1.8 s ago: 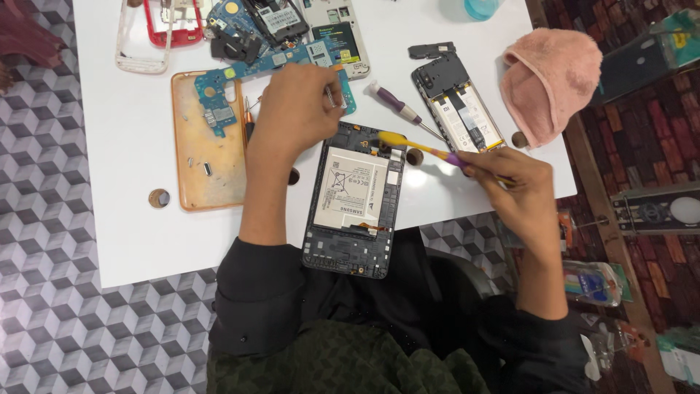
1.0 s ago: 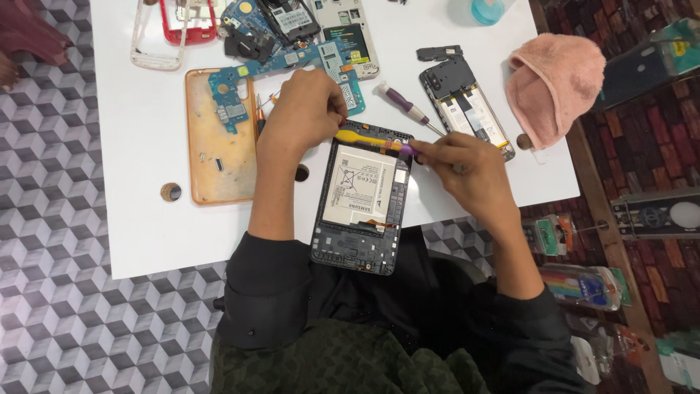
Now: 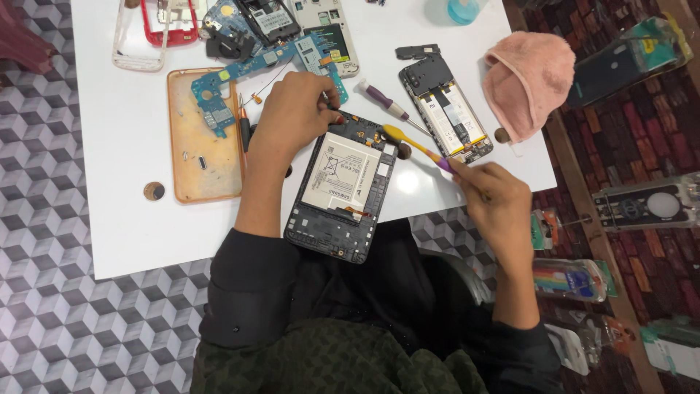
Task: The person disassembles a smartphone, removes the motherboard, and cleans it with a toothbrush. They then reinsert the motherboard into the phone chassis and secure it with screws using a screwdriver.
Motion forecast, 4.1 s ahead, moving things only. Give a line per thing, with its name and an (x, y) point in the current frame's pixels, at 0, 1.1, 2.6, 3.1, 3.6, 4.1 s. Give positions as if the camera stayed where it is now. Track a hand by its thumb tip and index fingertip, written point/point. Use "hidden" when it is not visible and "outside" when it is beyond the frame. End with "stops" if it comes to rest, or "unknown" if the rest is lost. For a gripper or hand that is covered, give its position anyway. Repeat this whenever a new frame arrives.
yellow and purple toothbrush: (437, 160) (472, 95) stops
blue C-shaped motherboard: (262, 61) (264, 70) (273, 28) (379, 90) (425, 188) (398, 204)
left hand: (339, 119)/(333, 106) (300, 78)/(289, 35) (284, 32)/(285, 4) (377, 96)/(394, 82) (368, 125)/(371, 85) (359, 120)/(344, 114)
right hand: (461, 183)/(455, 163) (475, 143)/(464, 106) (428, 181)/(425, 156) (413, 143)/(438, 92) (412, 263)/(420, 240) (367, 291)/(380, 267)

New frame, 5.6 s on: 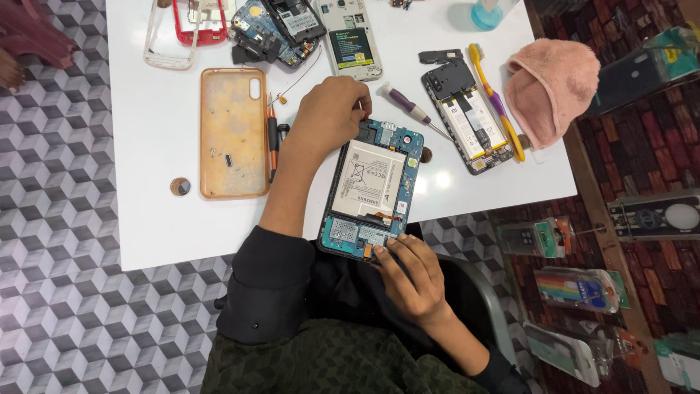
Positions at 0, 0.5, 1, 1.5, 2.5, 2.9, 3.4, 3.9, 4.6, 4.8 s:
black phone chassis with white Samsung battery: (370, 190) (378, 182) (379, 183) (380, 189) (397, 187) (393, 188) (387, 185) (382, 180) stops
purple screwdriver with white cap: (416, 112) (416, 112) (413, 101) (283, 113) (246, 119) (249, 116) (459, 203) (454, 261) (420, 258) (412, 256)
left hand: (359, 113)/(363, 112) (371, 124)/(363, 114) (365, 118)/(361, 113) (373, 109)/(378, 92) (390, 111)/(392, 108) (385, 111)/(388, 108) (379, 107)/(382, 105) (355, 123)/(367, 117) (367, 251)/(362, 216) (367, 252)/(355, 219)
right hand: (374, 259)/(380, 247) (416, 234)/(421, 223) (416, 108)/(412, 82) (259, 128)/(256, 115) (220, 128)/(235, 121) (221, 125)/(235, 118) (468, 203)/(444, 195) (471, 267)/(448, 255) (426, 274)/(409, 250) (417, 273)/(401, 250)

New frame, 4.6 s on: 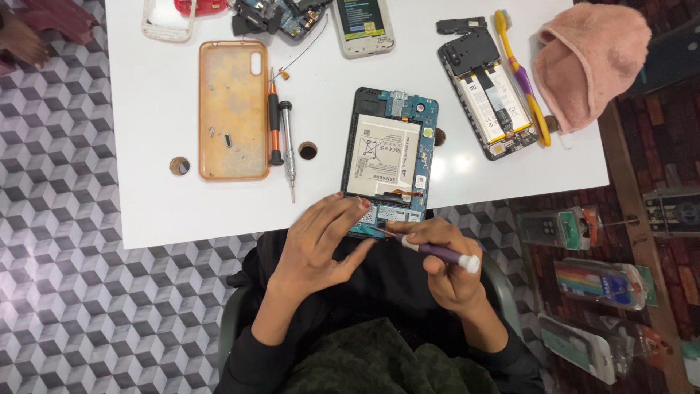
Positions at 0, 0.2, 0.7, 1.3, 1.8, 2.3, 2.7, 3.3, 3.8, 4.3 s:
purple screwdriver with white cap: (424, 248) (415, 247) (413, 246) (374, 219) (377, 221) (382, 219) (385, 219) (376, 208) (252, 118) (248, 128)
left hand: (369, 239)/(362, 203) (369, 240)/(355, 206) (370, 241)/(360, 211) (371, 239)/(354, 212) (374, 241)/(334, 232) (373, 239)/(329, 234) (373, 239)/(332, 235) (371, 240)/(351, 227) stops
right hand: (428, 267)/(412, 240) (419, 265)/(405, 239) (412, 265)/(401, 239) (355, 229)/(379, 202) (364, 239)/(390, 215) (368, 233)/(398, 204) (381, 239)/(411, 212) (364, 219)/(397, 182) (254, 131)/(272, 97) (251, 138)/(266, 107)

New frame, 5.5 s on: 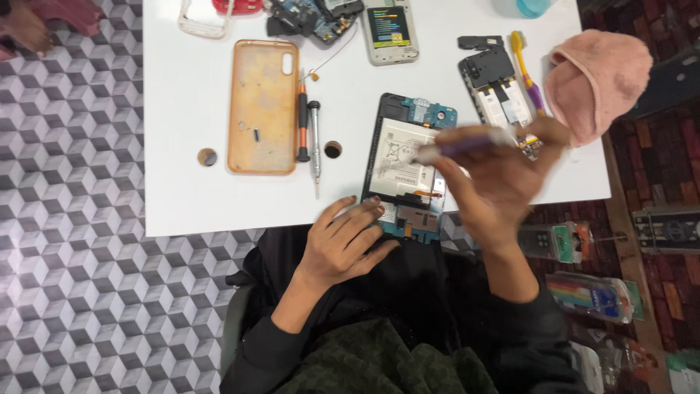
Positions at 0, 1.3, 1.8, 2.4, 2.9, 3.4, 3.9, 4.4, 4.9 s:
purple screwdriver with white cap: (446, 149) (488, 250) (485, 252) (463, 235) (454, 239) (458, 232) (459, 227) (467, 205) (324, 101)
left hand: (395, 238)/(376, 231) (423, 246)/(420, 234) (422, 246)/(421, 232) (421, 242)/(419, 235) (422, 241)/(418, 230) (418, 233)/(414, 227) (416, 227)/(409, 220) (416, 224)/(414, 217) (414, 226)/(419, 217)
right hand: (436, 157)/(505, 124) (486, 253)/(521, 244) (476, 256)/(528, 247) (439, 244)/(488, 219) (448, 255)/(482, 243) (438, 240)/(491, 230) (439, 238)/(495, 230) (453, 212)/(488, 197) (318, 116)/(342, 80)

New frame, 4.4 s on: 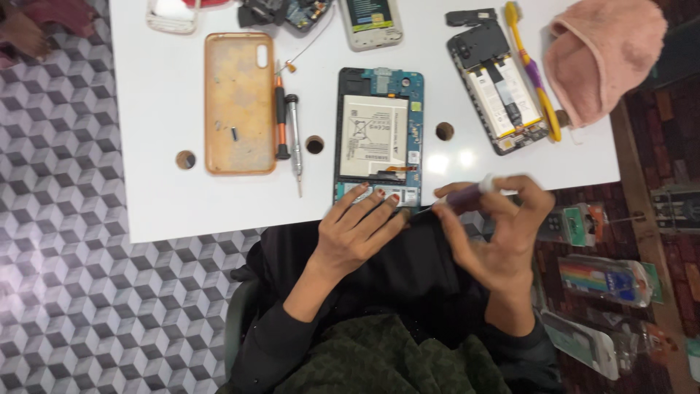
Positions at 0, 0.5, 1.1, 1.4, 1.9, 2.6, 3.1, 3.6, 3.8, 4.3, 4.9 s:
blue C-shaped motherboard: (415, 142) (415, 142) (415, 142) (415, 142) (415, 142) (411, 148) (407, 157) (404, 164) (404, 164) (405, 164) (400, 188)
black phone chassis with white Samsung battery: (378, 142) (378, 142) (378, 142) (378, 142) (378, 142) (371, 148) (365, 160) (363, 164) (362, 164) (363, 163) (363, 178)
purple screwdriver with white cap: (453, 199) (292, 97) (268, 106) (274, 102) (457, 106) (486, 108) (494, 95) (487, 96) (482, 94) (481, 94) (471, 101)
left hand: (405, 219)/(402, 212) (403, 221)/(407, 211) (394, 214)/(401, 212) (397, 215)/(401, 212) (393, 208)/(383, 211) (411, 169)/(406, 140) (407, 179)/(402, 160) (427, 159)/(418, 118) (422, 157)/(417, 119) (422, 160)/(416, 118) (414, 187)/(425, 153)
right hand: (440, 206)/(472, 191) (288, 113)/(308, 72) (264, 120)/(287, 75) (269, 115)/(297, 66) (444, 109)/(518, 75) (468, 112)/(536, 97) (474, 100)/(546, 85) (466, 100)/(535, 82) (460, 100)/(528, 82) (459, 99)/(527, 83) (453, 106)/(520, 90)

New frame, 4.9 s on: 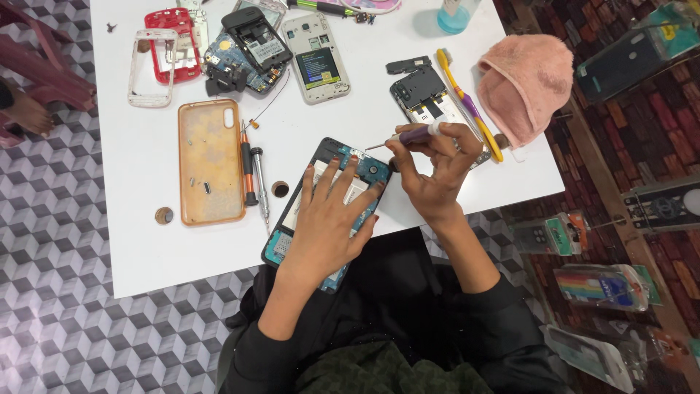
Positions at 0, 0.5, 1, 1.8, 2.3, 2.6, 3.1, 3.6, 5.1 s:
purple screwdriver with white cap: (405, 138) (400, 140) (398, 141) (359, 122) (352, 133) (362, 132) (375, 124) (372, 127) (346, 108)
right hand: (393, 143)/(439, 125) (389, 146)/(429, 128) (387, 146)/(426, 126) (353, 137)/(368, 98) (355, 140)/(354, 105) (356, 138)/(370, 102) (356, 133)/(390, 91) (359, 135)/(391, 99) (336, 118)/(374, 72)

